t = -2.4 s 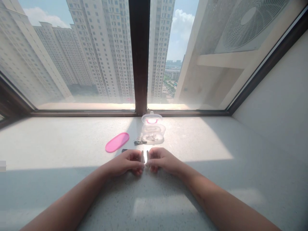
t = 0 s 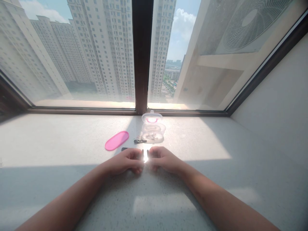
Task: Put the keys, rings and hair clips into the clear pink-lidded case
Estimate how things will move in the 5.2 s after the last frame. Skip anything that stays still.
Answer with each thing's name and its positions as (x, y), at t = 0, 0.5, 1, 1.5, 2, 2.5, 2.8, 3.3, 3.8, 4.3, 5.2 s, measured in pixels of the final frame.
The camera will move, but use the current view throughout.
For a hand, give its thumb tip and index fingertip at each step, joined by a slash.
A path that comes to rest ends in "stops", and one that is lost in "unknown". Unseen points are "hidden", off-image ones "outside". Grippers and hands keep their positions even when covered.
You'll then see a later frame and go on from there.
small pinkish-brown hair clip: (143, 155) (143, 155) (142, 155) (142, 155) (143, 155) (143, 157) (143, 159) (143, 156) (146, 155) (145, 151) (157, 128)
small pinkish-brown hair clip: (148, 154) (147, 154) (147, 154) (147, 154) (146, 156) (145, 157) (145, 158) (145, 157) (147, 155) (146, 151) (158, 128)
left hand: (145, 166)/(146, 164) (145, 166)/(146, 164) (145, 166)/(146, 164) (145, 166)/(146, 164) (145, 165)/(145, 165) (147, 166)/(146, 166) (148, 165)/(146, 166) (148, 161)/(147, 163) (147, 155)/(146, 155) (142, 150)/(142, 150) (129, 141)/(129, 143)
right hand: (147, 163)/(151, 160) (147, 162)/(151, 160) (147, 163)/(151, 160) (147, 164)/(151, 161) (147, 164)/(150, 163) (147, 166)/(147, 154) (146, 166)/(147, 159) (146, 166)/(147, 163) (147, 160)/(145, 155) (151, 154)/(148, 150) (162, 130)/(162, 128)

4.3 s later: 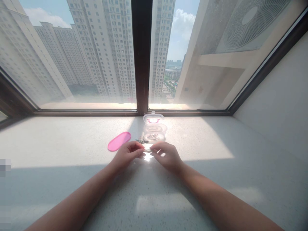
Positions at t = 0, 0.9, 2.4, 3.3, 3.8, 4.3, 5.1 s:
small pinkish-brown hair clip: (147, 151) (159, 128) hidden (153, 138) stops
small pinkish-brown hair clip: (148, 151) (160, 128) hidden (154, 138) stops
black snap hair clip: (128, 150) (128, 150) (130, 146) (131, 143) (131, 145) (129, 142) (127, 146)
black snap hair clip: (141, 142) (141, 142) (141, 142) (139, 144) (140, 148) (143, 146) (144, 144)
left hand: (144, 150)/(144, 150) (131, 141)/(132, 143) (134, 144)/(137, 147) (133, 141)/(133, 145) (134, 142)/(133, 147) (132, 138)/(133, 143) (128, 138)/(133, 143)
right hand: (153, 154)/(150, 151) (163, 130)/(164, 128) (151, 131)/(155, 135) (144, 151)/(139, 140) (142, 148)/(140, 148) (144, 145)/(144, 146) (144, 148)/(142, 146)

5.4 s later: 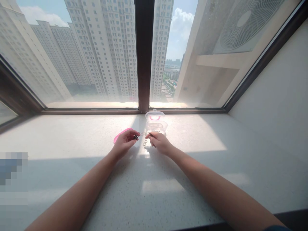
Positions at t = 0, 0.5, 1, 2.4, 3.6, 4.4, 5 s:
black snap hair clip: (136, 137) (139, 143) stops
black snap hair clip: (151, 135) (155, 141) (151, 141) stops
left hand: (138, 140)/(140, 136) (140, 141)/(142, 143) (141, 143)/(145, 143) (145, 146)/(141, 143) stops
right hand: (150, 138)/(145, 139) (154, 139)/(153, 142) (151, 147)/(148, 142) (150, 148)/(150, 144) stops

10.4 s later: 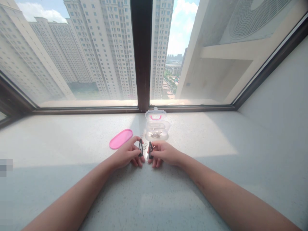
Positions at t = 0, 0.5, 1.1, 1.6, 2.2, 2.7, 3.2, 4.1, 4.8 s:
right hand: (150, 156)/(148, 154) (150, 156)/(148, 154) (151, 156)/(147, 154) (150, 156)/(147, 154) (150, 156)/(149, 149) stops

